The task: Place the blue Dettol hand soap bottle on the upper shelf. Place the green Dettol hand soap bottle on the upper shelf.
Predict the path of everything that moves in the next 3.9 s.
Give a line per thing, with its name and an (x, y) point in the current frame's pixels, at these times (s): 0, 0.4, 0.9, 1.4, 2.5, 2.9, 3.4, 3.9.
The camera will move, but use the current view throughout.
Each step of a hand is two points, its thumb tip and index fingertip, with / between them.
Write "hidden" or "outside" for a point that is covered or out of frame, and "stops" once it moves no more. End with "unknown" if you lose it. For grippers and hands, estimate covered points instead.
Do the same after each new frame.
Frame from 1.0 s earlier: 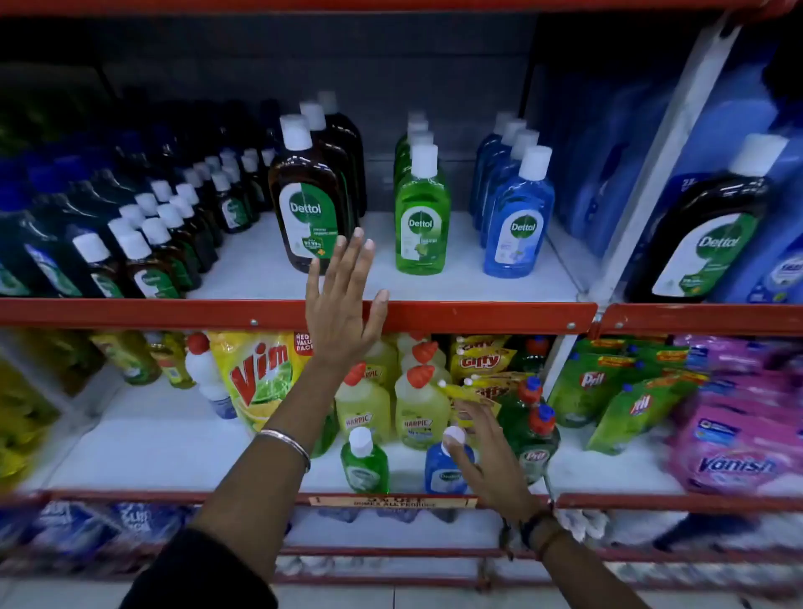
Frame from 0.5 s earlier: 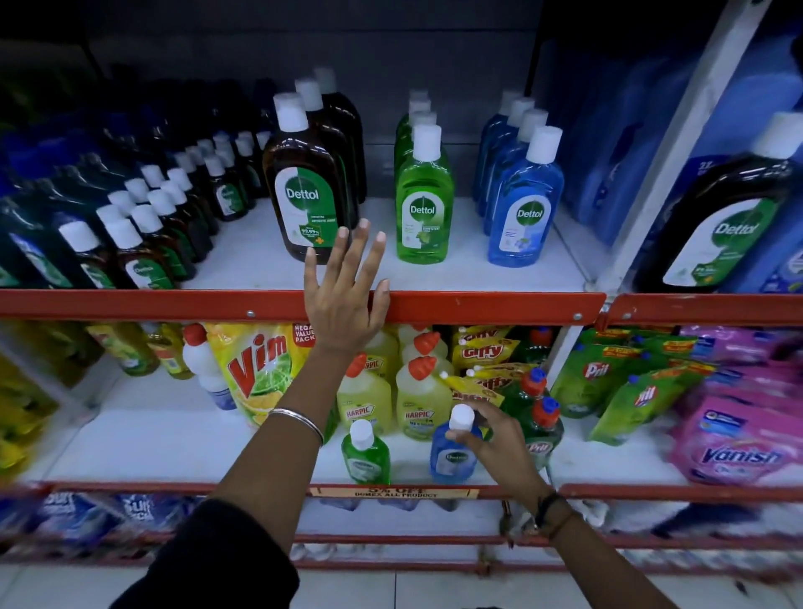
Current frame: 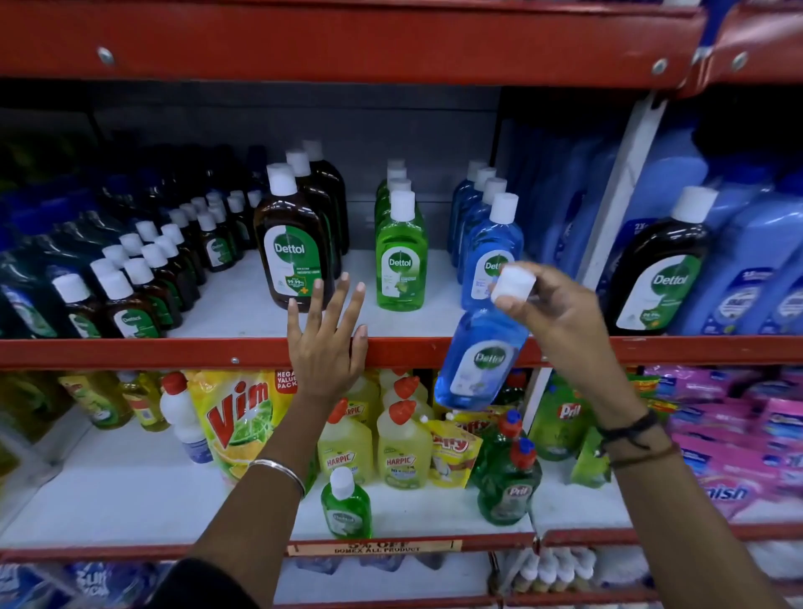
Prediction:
blue Dettol bottle: (483, 348) (505, 281) (500, 286) stops
green Dettol bottle: (346, 509) (346, 509) (346, 509) (346, 509) (395, 293) (405, 277) (401, 283) (403, 284)
left hand: (360, 317)/(354, 279) (358, 319)/(353, 282) (360, 320)/(355, 283) (314, 310)/(303, 271) (313, 313)/(304, 270) (313, 314)/(304, 271) stops
right hand: (494, 298)/(499, 269) (514, 230)/(521, 210) (506, 234)/(527, 206) (339, 468)/(346, 437) (400, 233)/(414, 199) (405, 231)/(413, 203) (395, 241)/(411, 203) (643, 247)/(696, 229)

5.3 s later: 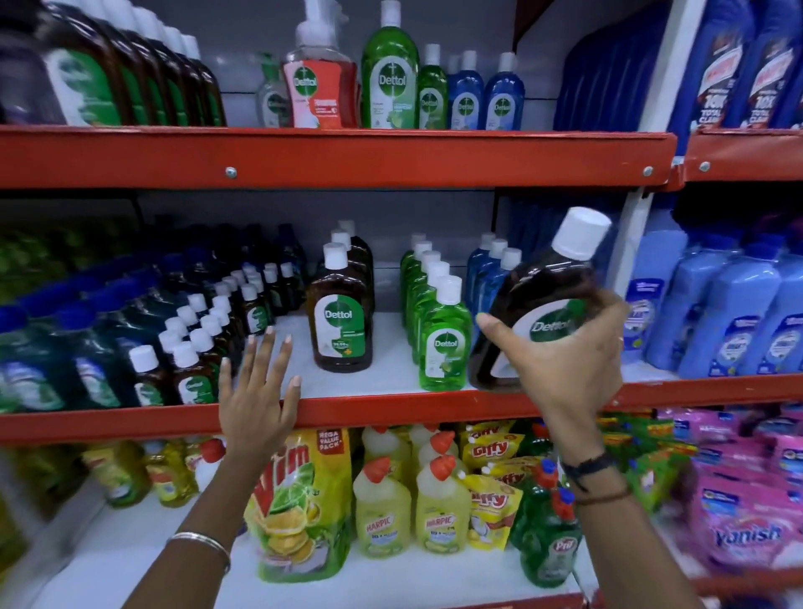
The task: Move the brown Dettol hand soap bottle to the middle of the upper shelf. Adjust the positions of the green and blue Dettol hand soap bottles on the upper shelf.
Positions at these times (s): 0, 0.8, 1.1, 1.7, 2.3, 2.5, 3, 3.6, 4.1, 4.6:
green Dettol bottle: (444, 342) (444, 342) (444, 342) (444, 342) (444, 342) (444, 342) (444, 342) (446, 340) (454, 341) (464, 339)
large brown Dettol bottle: (537, 314) (344, 332) (343, 333) stops
left hand: (294, 374)/(283, 338) (288, 376)/(281, 338) (291, 377)/(288, 340) (288, 339)/(299, 310) (294, 339)/(293, 312) (302, 341)/(298, 316) (425, 339)/(421, 312) (422, 328)/(428, 306) (429, 332)/(430, 309) (530, 332)/(526, 310)
right hand: (486, 312)/(587, 292) (296, 333)/(380, 309) (312, 330)/(380, 313) (407, 323)/(372, 331) (400, 329)/(372, 333) (401, 334)/(377, 330) (515, 332)/(481, 318) (508, 329)/(466, 323) (519, 331)/(470, 322) (626, 334)/(584, 315)

